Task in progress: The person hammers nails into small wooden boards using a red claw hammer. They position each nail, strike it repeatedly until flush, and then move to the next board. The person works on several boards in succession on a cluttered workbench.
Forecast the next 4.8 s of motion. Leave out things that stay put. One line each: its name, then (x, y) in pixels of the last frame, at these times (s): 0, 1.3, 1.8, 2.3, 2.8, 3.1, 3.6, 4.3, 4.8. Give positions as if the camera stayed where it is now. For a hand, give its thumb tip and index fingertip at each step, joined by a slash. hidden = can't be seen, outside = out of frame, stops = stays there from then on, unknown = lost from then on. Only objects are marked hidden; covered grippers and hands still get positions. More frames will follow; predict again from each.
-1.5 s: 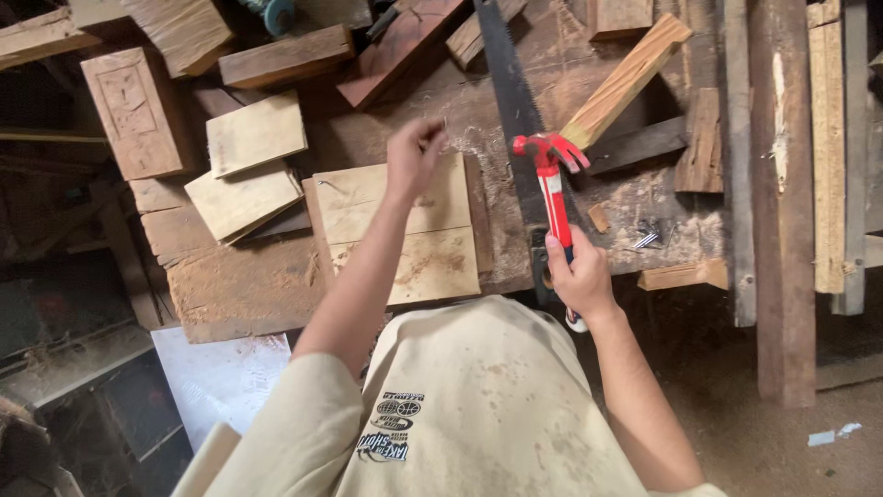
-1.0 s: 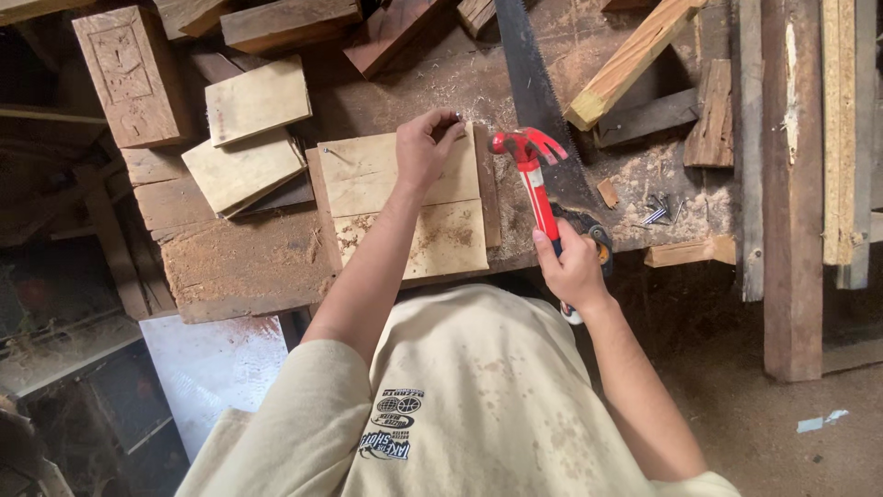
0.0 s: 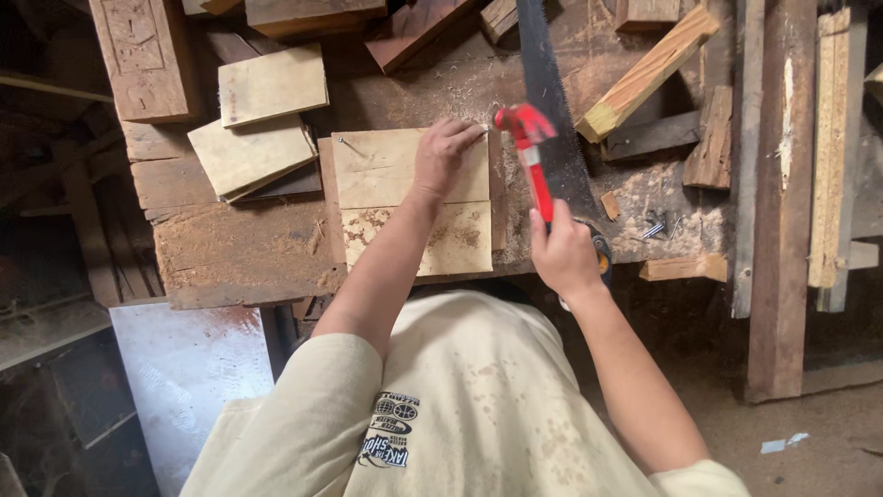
red claw hammer: (537, 177) (538, 170) (548, 158) (532, 188) (532, 202) (587, 178) (587, 163) (531, 170) (537, 172)
left hand: (479, 136)/(481, 128) (476, 137)/(483, 129) (480, 140)/(478, 122) (495, 168)/(466, 109) (478, 162)/(465, 113) (483, 162)/(468, 115) (478, 161)/(465, 113) stops
right hand: (532, 210)/(541, 206) (532, 207)/(542, 205) (539, 203)/(543, 203) (528, 217)/(538, 212) (520, 223)/(534, 202) (558, 222)/(564, 211) (560, 210)/(569, 204) (524, 201)/(533, 207) (529, 205)/(536, 205)

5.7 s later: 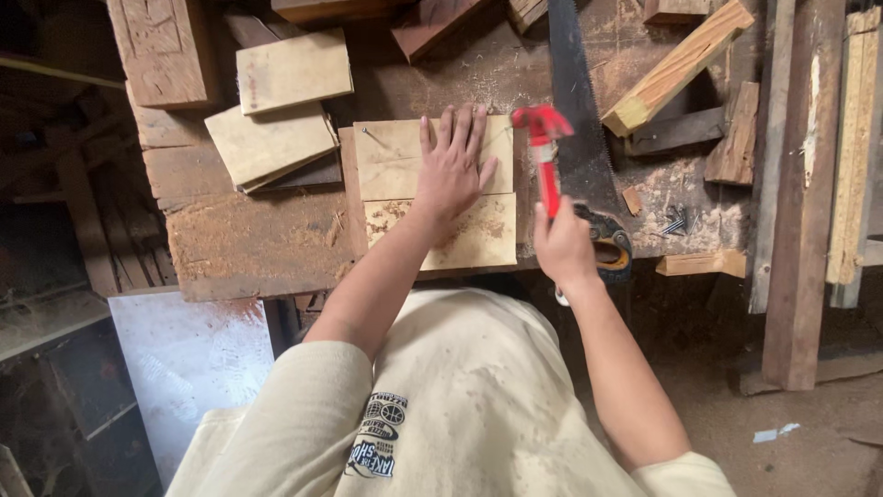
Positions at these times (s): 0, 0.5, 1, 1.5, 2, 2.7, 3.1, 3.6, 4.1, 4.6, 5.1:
red claw hammer: (546, 173) (541, 179) (559, 169) (546, 170) (606, 169) (581, 181) (595, 177) (617, 158) (586, 162) (571, 159) (535, 165)
left hand: (496, 159)/(481, 109) (496, 157)/(481, 108) (496, 156)/(479, 107) (494, 157)/(477, 109) (494, 156)/(480, 108) (493, 154)/(479, 103) (495, 155)/(479, 105) (493, 155)/(476, 106) (493, 155)/(478, 109) (472, 155)/(464, 117) (410, 214)/(345, 180)
right hand: (538, 203)/(545, 208) (534, 206)/(543, 207) (544, 201)/(554, 207) (538, 202)/(547, 205) (597, 192)/(578, 206) (570, 197)/(553, 210) (576, 198)/(558, 212) (600, 195)/(590, 202) (564, 201)/(569, 198) (557, 193)/(563, 197) (518, 202)/(530, 192)

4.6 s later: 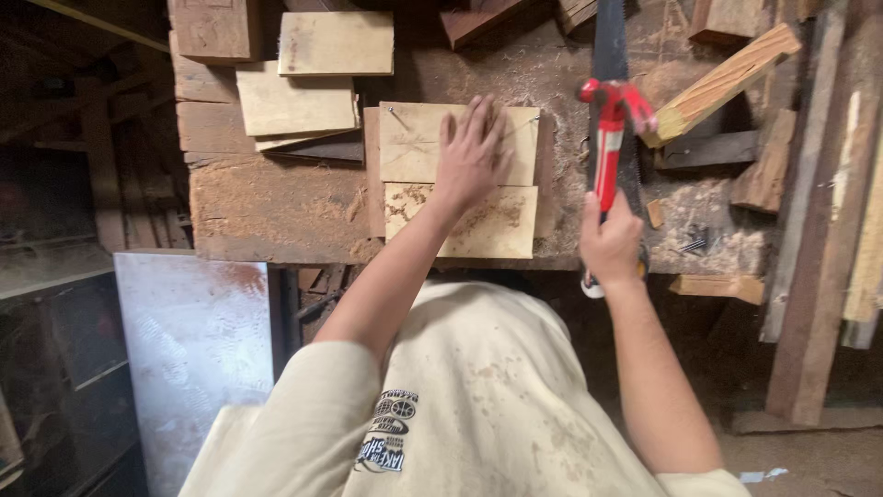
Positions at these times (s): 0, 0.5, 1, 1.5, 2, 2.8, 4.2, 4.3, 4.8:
red claw hammer: (608, 159) (569, 161) (562, 143) (566, 143) (573, 143) (579, 141) (727, 207) (752, 236) (759, 263)
pale board with brown stains: (459, 221) (459, 221) (464, 213) (464, 214) (471, 221) (448, 231) (333, 38) stops
left hand: (504, 143)/(501, 101) (433, 196)/(371, 154) (427, 201)/(378, 169) (424, 199)/(377, 166) (416, 254)/(417, 188) (382, 230)/(376, 215) (637, 228)/(640, 210) (674, 242)/(692, 224) (699, 240)/(713, 237)
right hand: (589, 192)/(594, 197) (545, 197)/(560, 188) (540, 187)/(554, 175) (540, 185)/(554, 178) (548, 183)/(562, 174) (551, 180)/(569, 175) (695, 231)/(706, 220) (716, 252)/(725, 248) (732, 274)/(737, 272)

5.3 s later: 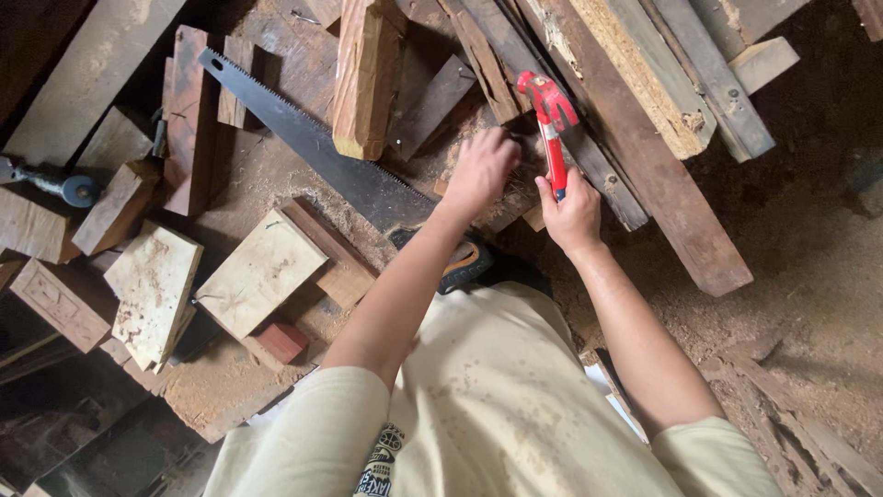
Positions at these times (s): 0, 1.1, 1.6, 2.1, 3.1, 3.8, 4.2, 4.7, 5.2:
red claw hammer: (553, 149) (559, 141) (433, 199) (310, 245) (312, 238) (321, 230) (332, 231) (326, 236) (339, 263)
steel nail: hidden hidden (391, 255) (324, 274) (220, 303) (250, 287) (250, 292) (254, 287) (246, 292)
steel nail: hidden hidden (383, 266) hidden hidden (180, 335) stops
left hand: (517, 162)/(513, 148) (506, 181)/(510, 166) (409, 235)/(411, 226) (289, 270)/(285, 265) (272, 270)/(266, 272) (300, 260)/(291, 255) (301, 263)/(294, 257) (302, 256)/(297, 252) (303, 261)/(296, 262)
right hand: (537, 178)/(553, 177) (531, 180)/(550, 178) (415, 246)/(426, 229) (317, 284)/(321, 274) (321, 277)/(326, 267) (333, 273)/(338, 262) (344, 271)/(348, 260) (337, 277)/(344, 266) (349, 285)/(364, 274)

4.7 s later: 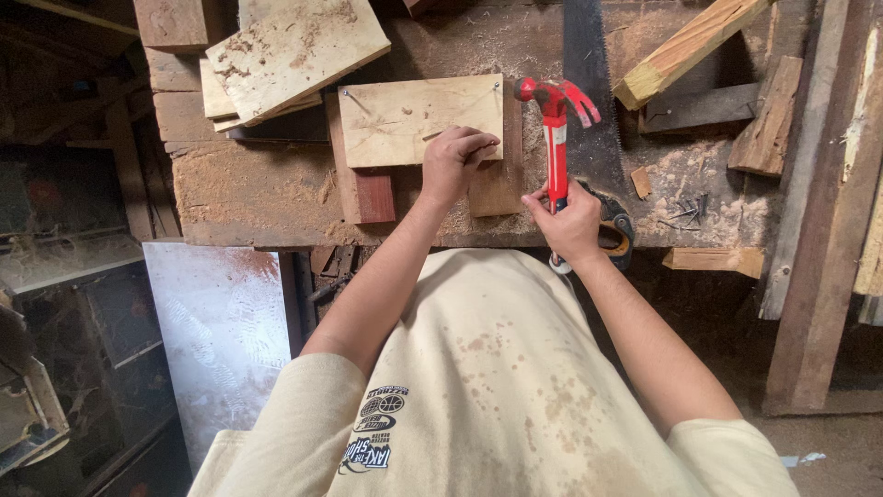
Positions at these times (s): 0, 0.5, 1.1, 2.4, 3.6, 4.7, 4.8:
red claw hammer: (556, 155) (549, 188) (548, 194) (577, 194) (556, 168) (562, 195) (560, 196)
left hand: (492, 147)/(492, 140) (495, 153)/(491, 148) (491, 154)/(492, 148) (417, 158)/(325, 126) (414, 195)/(353, 149) (415, 179)/(382, 147) (458, 182)/(440, 145)
right hand: (524, 195)/(540, 192) (549, 214)/(557, 214) (549, 223)/(561, 216) (568, 219)/(581, 213) (532, 204)/(553, 200) (554, 223)/(567, 220) (553, 225)/(564, 223)

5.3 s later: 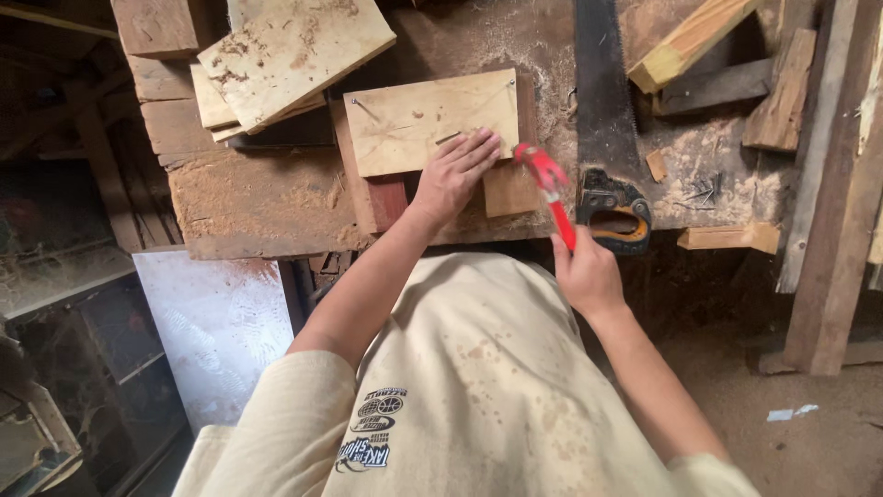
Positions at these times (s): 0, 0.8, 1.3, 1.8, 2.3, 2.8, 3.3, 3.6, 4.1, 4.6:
red claw hammer: (556, 207) (570, 201) (571, 205) (559, 208) (557, 226) (564, 256) (549, 264) (525, 235) (539, 253) (554, 268)
left hand: (475, 170)/(496, 150) (509, 164)/(514, 154) (507, 163)/(514, 152) (507, 161)/(510, 152) (480, 184)/(480, 155) (477, 198)/(468, 132) (469, 189)/(468, 137) stops
right hand: (555, 239)/(565, 235) (567, 234)/(578, 232) (562, 234)/(576, 231) (561, 234)/(576, 234) (550, 257)/(562, 247) (539, 284)/(555, 274) (521, 288)/(544, 273) (510, 263)/(523, 263) (519, 279)/(532, 275) (529, 279)/(538, 269)

